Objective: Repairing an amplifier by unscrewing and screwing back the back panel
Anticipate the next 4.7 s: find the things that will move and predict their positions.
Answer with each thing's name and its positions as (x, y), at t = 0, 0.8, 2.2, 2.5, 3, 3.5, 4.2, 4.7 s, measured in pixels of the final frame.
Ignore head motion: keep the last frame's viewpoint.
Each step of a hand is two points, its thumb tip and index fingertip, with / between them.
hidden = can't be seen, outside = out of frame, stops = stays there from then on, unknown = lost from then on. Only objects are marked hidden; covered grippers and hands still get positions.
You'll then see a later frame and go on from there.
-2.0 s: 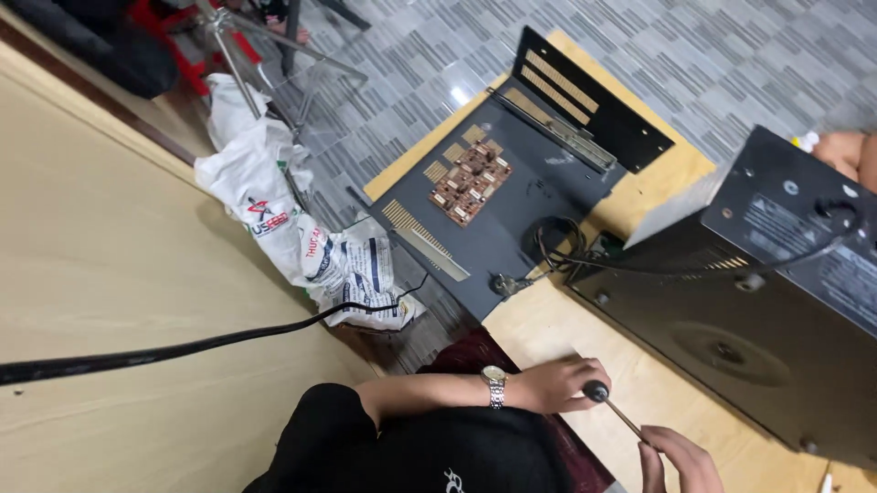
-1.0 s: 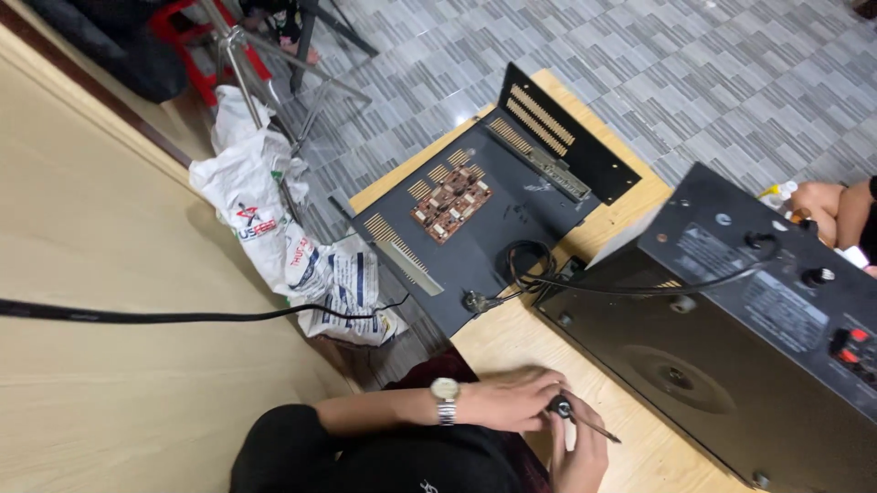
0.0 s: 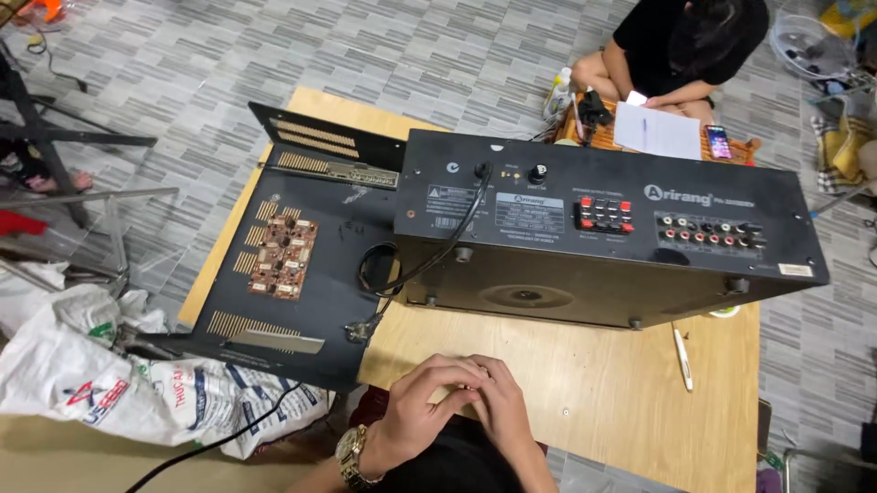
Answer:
orange-handled screwdriver: (479, 378) (465, 375) (446, 421) (444, 426) (438, 411) (417, 416) stops
left hand: (479, 394)/(477, 378) (467, 385)/(465, 373) (418, 367)/(422, 355) (412, 357)/(415, 342) (374, 278)/(377, 226) (428, 291)/(418, 205) stops
right hand: (466, 390)/(463, 370) (480, 382)/(489, 380) (454, 434)/(457, 418) (453, 441)/(456, 421) (432, 434)/(420, 427) (415, 442)/(400, 442) (415, 431)/(398, 435) (418, 432)/(393, 421)

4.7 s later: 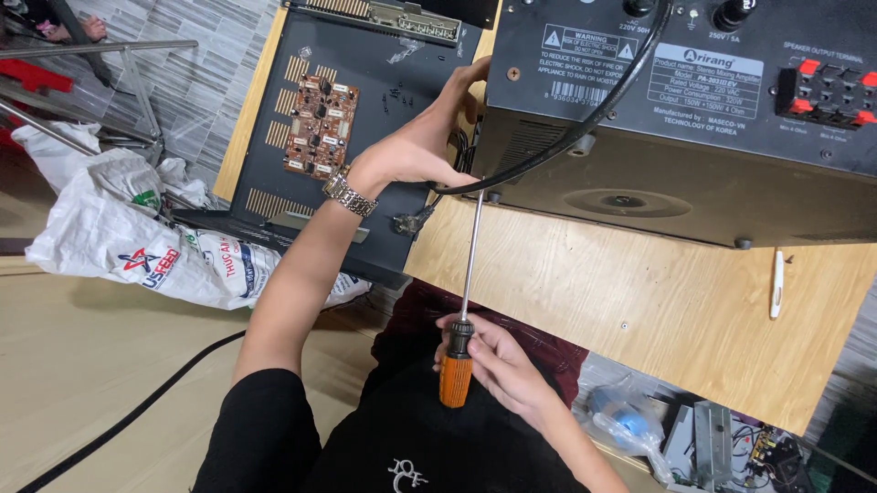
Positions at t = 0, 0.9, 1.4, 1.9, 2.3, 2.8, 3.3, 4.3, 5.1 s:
left hand: (489, 180)/(494, 61) (487, 181)/(483, 55) (486, 181)/(486, 60) (490, 182)/(482, 54) (490, 182)/(466, 59) (493, 186)/(496, 64) stops
right hand: (468, 343)/(440, 325) (477, 329)/(440, 328) (476, 324)/(459, 341) (466, 332)/(453, 336) (473, 328)/(446, 332) (479, 322)/(433, 330) (472, 325)/(434, 338) (470, 331)/(449, 339) (471, 329)/(451, 342)

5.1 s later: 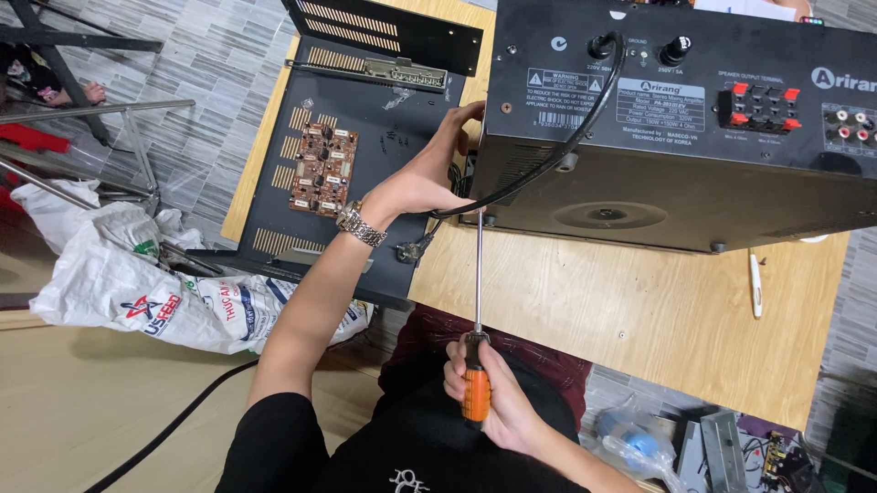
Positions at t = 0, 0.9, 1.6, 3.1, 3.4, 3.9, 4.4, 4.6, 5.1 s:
right hand: (480, 342)/(462, 356) (470, 338)/(467, 363) (450, 349)/(462, 354) (440, 349)/(459, 349) (443, 349)/(463, 348) (454, 357)/(469, 348) (447, 346)/(457, 345) (442, 339)/(455, 343) (466, 328)/(472, 350)

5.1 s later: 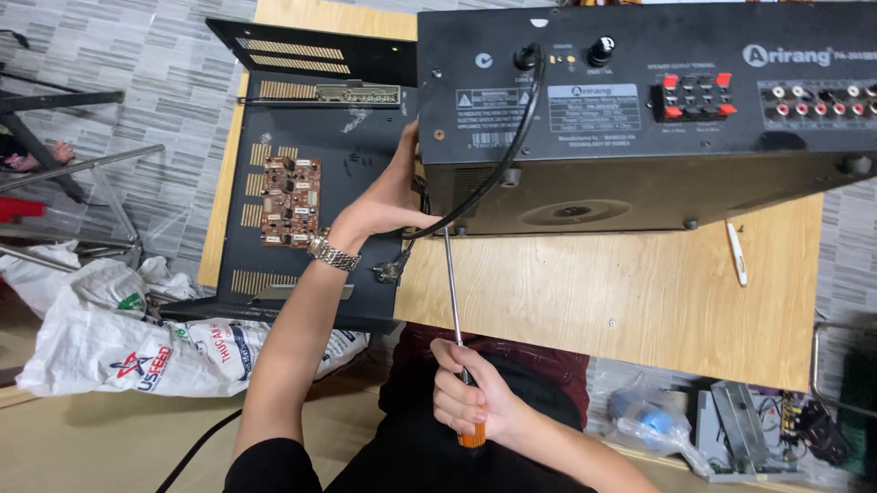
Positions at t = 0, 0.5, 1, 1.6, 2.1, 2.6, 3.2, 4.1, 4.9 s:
orange-handled screwdriver: (459, 345) (450, 368) (669, 328) (800, 246) (767, 226) (796, 250) (626, 349) (655, 362) (652, 369)
left hand: (454, 215)/(432, 114) (455, 223)/(435, 133) (460, 233)/(434, 196) (385, 210)/(360, 202) (357, 274)/(350, 252) (502, 327)/(504, 305) (584, 382)/(603, 354) (545, 300)/(545, 292) (558, 313)/(564, 308)
right hand: (448, 348)/(457, 370) (447, 392)/(444, 399) (631, 336)/(627, 338) (771, 250)/(792, 258) (755, 234)/(768, 242) (766, 253)/(778, 260) (585, 359)/(612, 366) (629, 373)/(647, 366) (626, 368)/(656, 362)

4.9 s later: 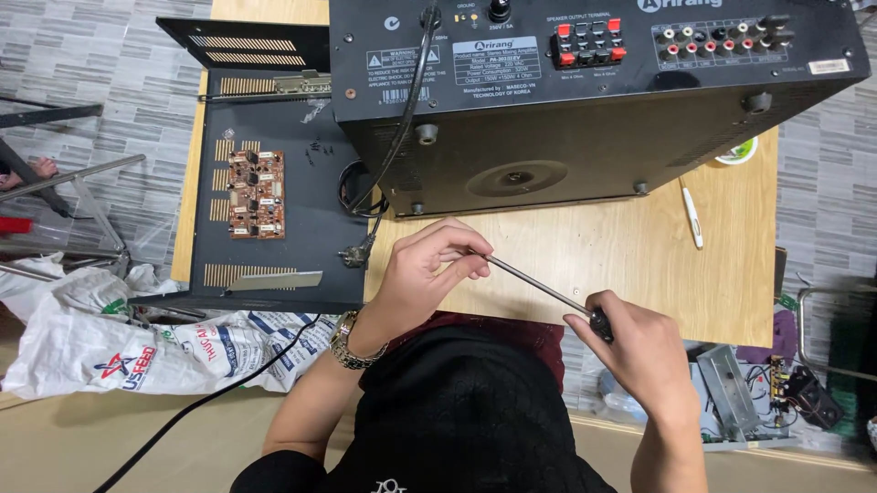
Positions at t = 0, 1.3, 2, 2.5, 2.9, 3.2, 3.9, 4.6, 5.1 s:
orange-handled screwdriver: (584, 312) (717, 286) (717, 283) (726, 289) (735, 289) (731, 288) (724, 287) stops
left hand: (484, 260)/(488, 255) (722, 270)/(730, 266) (722, 264)/(726, 259) (730, 257)/(731, 255) (732, 254)/(737, 252) (727, 257)/(731, 252) (726, 255)/(727, 249) (721, 250)/(721, 245) (722, 247)/(720, 242)
right hand: (571, 319)/(598, 312) (701, 296)/(736, 298) (699, 291)/(736, 295) (702, 339)/(763, 322) (745, 353)/(770, 343) (719, 352)/(776, 346) (735, 352)/(767, 338) (717, 342)/(760, 334) (704, 338)/(765, 330)

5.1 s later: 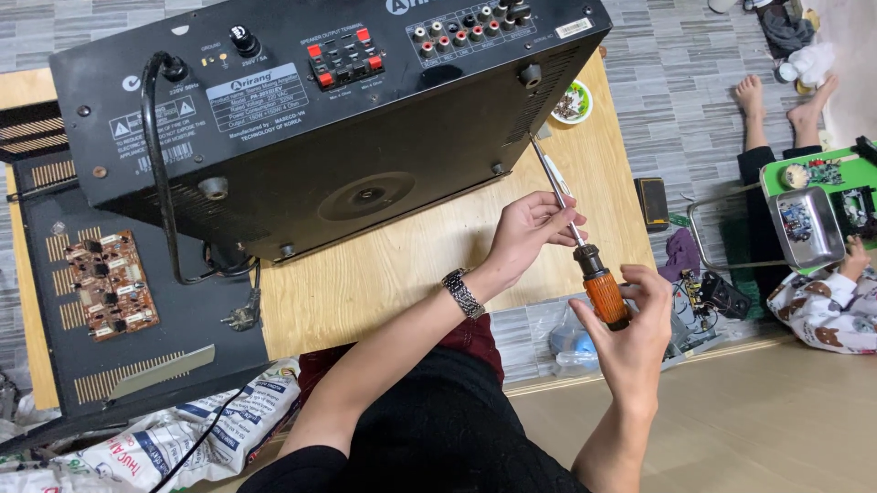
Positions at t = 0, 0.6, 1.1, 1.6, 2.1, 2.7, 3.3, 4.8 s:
left hand: (573, 210)/(574, 205) (573, 208)/(574, 203) (572, 205)/(573, 201) (570, 203)/(571, 199) (570, 200)/(571, 197) (571, 197)/(569, 196) (569, 193)/(568, 194) (543, 153)/(566, 164)
right hand: (583, 298)/(626, 275) (596, 295)/(630, 280) (596, 297)/(624, 275) (586, 296)/(624, 276) (598, 296)/(625, 274) stops

